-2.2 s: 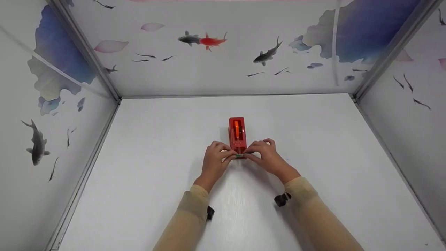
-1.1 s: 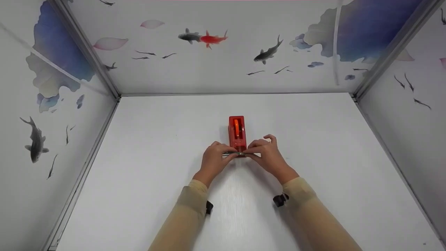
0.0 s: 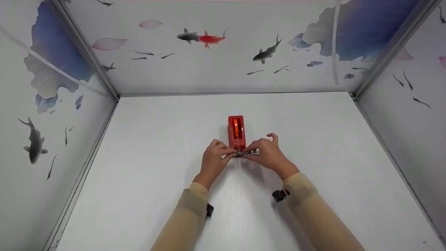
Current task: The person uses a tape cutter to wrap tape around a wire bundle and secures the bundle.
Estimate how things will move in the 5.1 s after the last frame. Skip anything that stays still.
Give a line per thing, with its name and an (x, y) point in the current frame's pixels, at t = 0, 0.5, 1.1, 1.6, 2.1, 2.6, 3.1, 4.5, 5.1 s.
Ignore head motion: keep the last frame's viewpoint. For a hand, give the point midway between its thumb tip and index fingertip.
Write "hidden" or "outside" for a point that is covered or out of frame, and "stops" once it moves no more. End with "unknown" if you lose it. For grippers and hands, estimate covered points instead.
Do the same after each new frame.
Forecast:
left hand: (239, 152) (239, 153) (240, 153) (241, 152) (239, 152) (239, 152) (240, 145) stops

